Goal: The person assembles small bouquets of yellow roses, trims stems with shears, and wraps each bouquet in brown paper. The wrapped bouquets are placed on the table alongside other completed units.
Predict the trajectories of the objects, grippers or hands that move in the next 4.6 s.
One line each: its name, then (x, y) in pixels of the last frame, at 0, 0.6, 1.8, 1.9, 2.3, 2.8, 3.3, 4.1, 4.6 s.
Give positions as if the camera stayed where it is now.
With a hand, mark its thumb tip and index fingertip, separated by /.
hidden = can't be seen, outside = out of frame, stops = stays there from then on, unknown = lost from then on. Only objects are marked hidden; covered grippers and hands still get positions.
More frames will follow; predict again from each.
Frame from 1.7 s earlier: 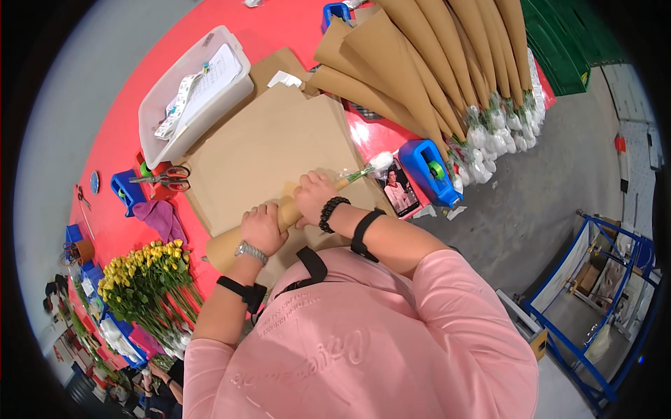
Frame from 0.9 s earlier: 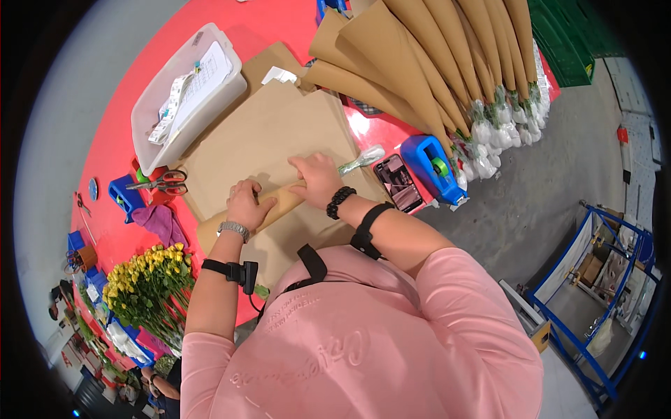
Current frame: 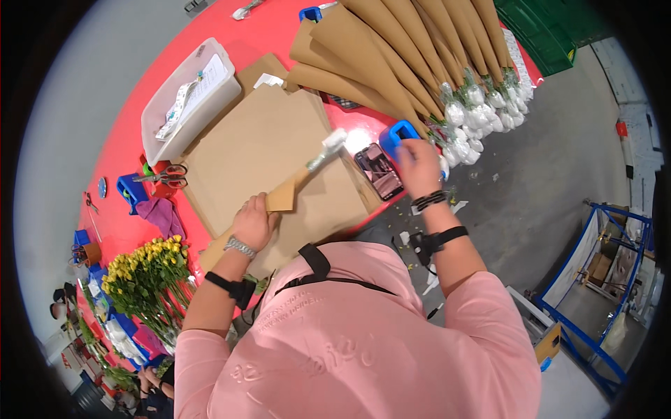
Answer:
rose bouquet wrapped in brown paper: (275, 202) (297, 227) (361, 256) (365, 275) (364, 290) (394, 256) (390, 44) (379, 47) (379, 47)
bunch of yellow roses: hidden hidden hidden hidden hidden hidden hidden (143, 323) (133, 311)
left hand: (276, 215)/(263, 195) (302, 252)/(283, 235) (375, 278)/(351, 260) (378, 296)/(364, 271) (362, 309)/(369, 289) (385, 299)/(379, 277) (318, 303)/(302, 295) (175, 338)/(174, 338) (149, 316)/(144, 317)
right hand: (401, 151)/(402, 146) (421, 153)/(423, 147) (380, 251)/(390, 243) (380, 270)/(388, 257) (400, 293)/(398, 286) (435, 231)/(439, 221) (427, 101)/(430, 80) (411, 161)/(419, 144) (439, 291)/(448, 283)

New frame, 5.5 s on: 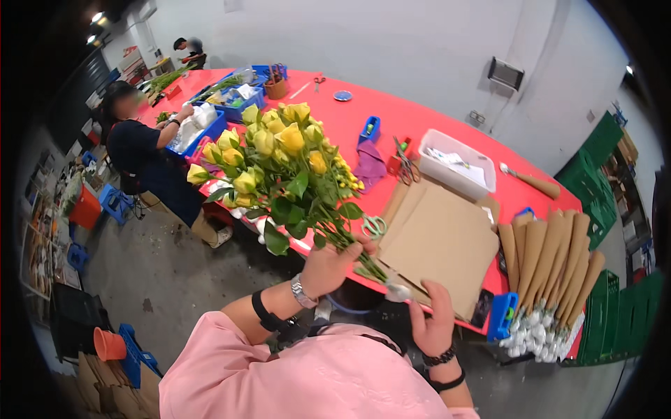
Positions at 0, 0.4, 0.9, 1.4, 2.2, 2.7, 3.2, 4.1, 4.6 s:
bunch of yellow roses: (302, 201) (391, 274) (401, 308) (413, 317) (363, 267) (304, 207) (271, 190) (245, 190) (242, 196)
left hand: (356, 244)/(363, 239) (440, 328)/(446, 318) (446, 365)/(458, 353) (443, 375)/(456, 355) (408, 335)/(415, 314) (358, 287)/(363, 268) (327, 270)/(330, 252) (306, 261)/(309, 244) (296, 264)/(301, 243)
right hand: (416, 305)/(429, 285) (438, 355)/(448, 341) (448, 379)/(457, 367) (446, 387)/(452, 373) (416, 334)/(425, 321) (353, 258)/(354, 249) (315, 254)/(312, 237) (300, 246)/(305, 239) (346, 263)/(350, 254)

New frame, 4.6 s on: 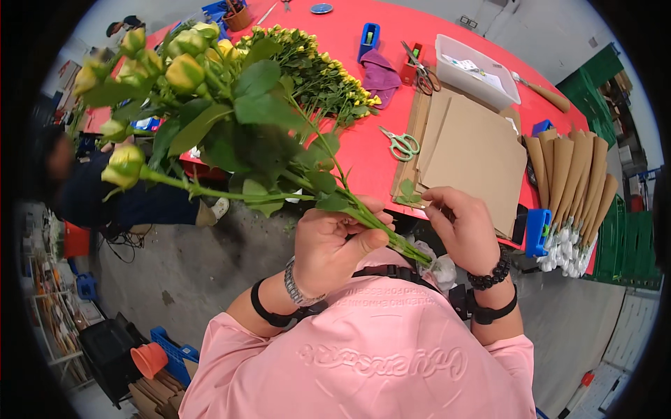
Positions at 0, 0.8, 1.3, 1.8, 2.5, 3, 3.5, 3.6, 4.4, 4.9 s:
bunch of yellow roses: (273, 157) (192, 162) (242, 129) (346, 87) (365, 94) (353, 101) (386, 90) (390, 94) (317, 91) (307, 126)
green-handled shears: (402, 144) (399, 144) (378, 152) (409, 186) (425, 197) (464, 175) (481, 183) stops
left hand: (383, 238)/(379, 204) (251, 182)/(252, 154) (275, 197)/(279, 181) (343, 165)/(350, 158) (355, 173)/(355, 154) (342, 176)/(355, 178) (367, 179)/(365, 158) (367, 182)/(365, 168) (309, 170)/(313, 158) (287, 203)/(304, 192)
right hand: (429, 212)/(430, 199) (411, 157)/(412, 156) (381, 155)/(372, 138) (411, 183)/(382, 198) (407, 197)/(396, 218) (460, 187)/(466, 176) (381, 146)/(383, 152) (380, 149)/(385, 155) (397, 223)/(401, 220) (402, 227)/(410, 218)

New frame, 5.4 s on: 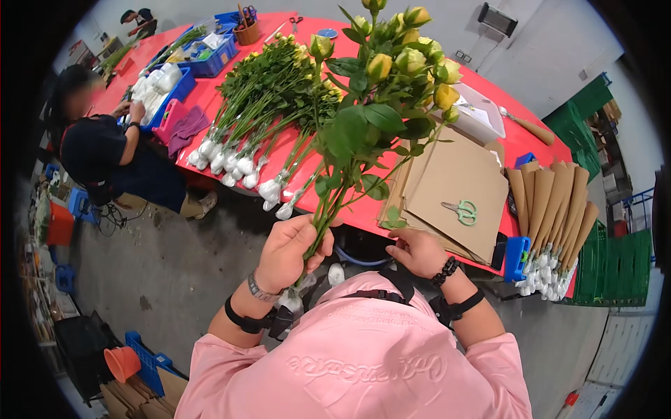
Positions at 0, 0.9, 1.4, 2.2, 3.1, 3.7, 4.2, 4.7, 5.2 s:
bunch of yellow roses: (354, 152) (528, 228) (537, 262) (519, 231) (512, 189) (513, 190) (543, 204) (534, 199) (453, 199)
brown wrapping paper sheet: (454, 192) (454, 192) (454, 192) (454, 192) (454, 192) (454, 192) (454, 192) (454, 192) (487, 187)
green-handled shears: (461, 212) (461, 212) (461, 212) (461, 212) (461, 212) (461, 212) (426, 192) (374, 160) (374, 160)
left hand: (313, 223)/(337, 220) (497, 277)/(507, 262) (526, 306)/(539, 302) (510, 279)/(527, 273) (444, 233)/(451, 218) (372, 231)/(368, 226) (408, 198)/(402, 190) (442, 243)/(454, 223) (444, 227)/(444, 223)
right hand: (391, 250)/(394, 238) (501, 268)/(495, 258) (528, 308)/(529, 296) (525, 287)/(524, 274) (528, 226)/(523, 225) (531, 221)/(522, 224) (547, 234)/(540, 233) (538, 229)/(533, 226) (461, 207)/(458, 208)

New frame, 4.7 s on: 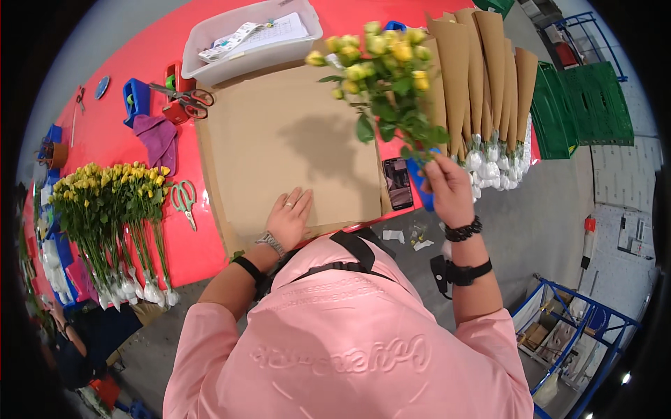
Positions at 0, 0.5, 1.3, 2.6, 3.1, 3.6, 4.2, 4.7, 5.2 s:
bunch of yellow roses: (404, 115) (279, 181) (351, 173) (380, 235) (417, 249) (433, 235) (431, 240) (449, 250) (377, 225)
brown wrapping paper sheet: (288, 155) (292, 154) (279, 164) (314, 226) (345, 242) (375, 250) (363, 254) (348, 253) (338, 275)
left hand: (308, 231)/(309, 199) (286, 230)/(283, 227) (243, 149)/(237, 156) (309, 242)/(303, 224) (360, 265)/(352, 239) (398, 278)/(383, 257) (401, 279)/(387, 259) (411, 274)/(403, 258) (378, 292)/(361, 283)
right hand: (428, 164)/(420, 160) (302, 181)/(302, 179) (318, 188)/(326, 164) (341, 230)/(342, 225) (376, 258)/(379, 246) (410, 258)/(414, 247) (410, 263)/(414, 251) (415, 275)/(412, 258) (432, 185)/(435, 176)

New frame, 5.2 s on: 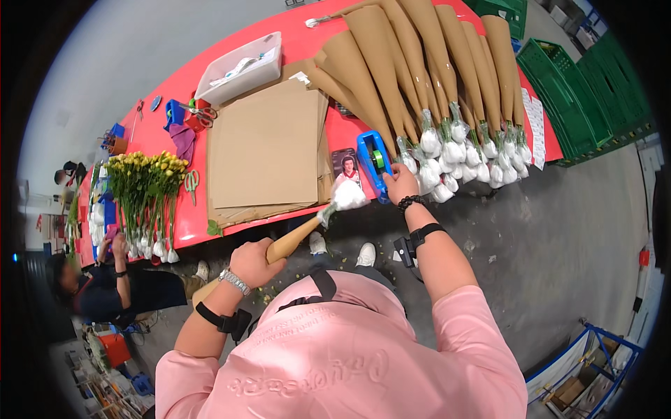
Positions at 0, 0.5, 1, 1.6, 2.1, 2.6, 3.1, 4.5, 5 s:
bunch of yellow roses: (325, 215) (319, 198) (343, 162) (365, 173) (393, 102) (371, 73) stops
brown wrapping paper sheet: (275, 252) (280, 246) (293, 222) (302, 237) (384, 87) (368, 64) stops
bunch of yellow roses: hidden hidden hidden hidden hidden (160, 218) (168, 202) (139, 237) (148, 248)
left hand: (284, 263)/(272, 252) (283, 262)/(274, 255) (299, 237)/(296, 233) (307, 207)/(314, 244) (274, 244)/(270, 229) (209, 258)/(207, 263) (175, 217)/(169, 219) (209, 238)/(227, 215) (252, 259)/(260, 232)
right hand: (385, 175)/(392, 167) (401, 202)/(404, 201) (299, 226)/(310, 228) (327, 235)/(331, 219) (415, 171)/(423, 152) (434, 179)/(440, 170) (406, 324)/(408, 325) (267, 246)/(256, 222) (293, 267)/(284, 241)

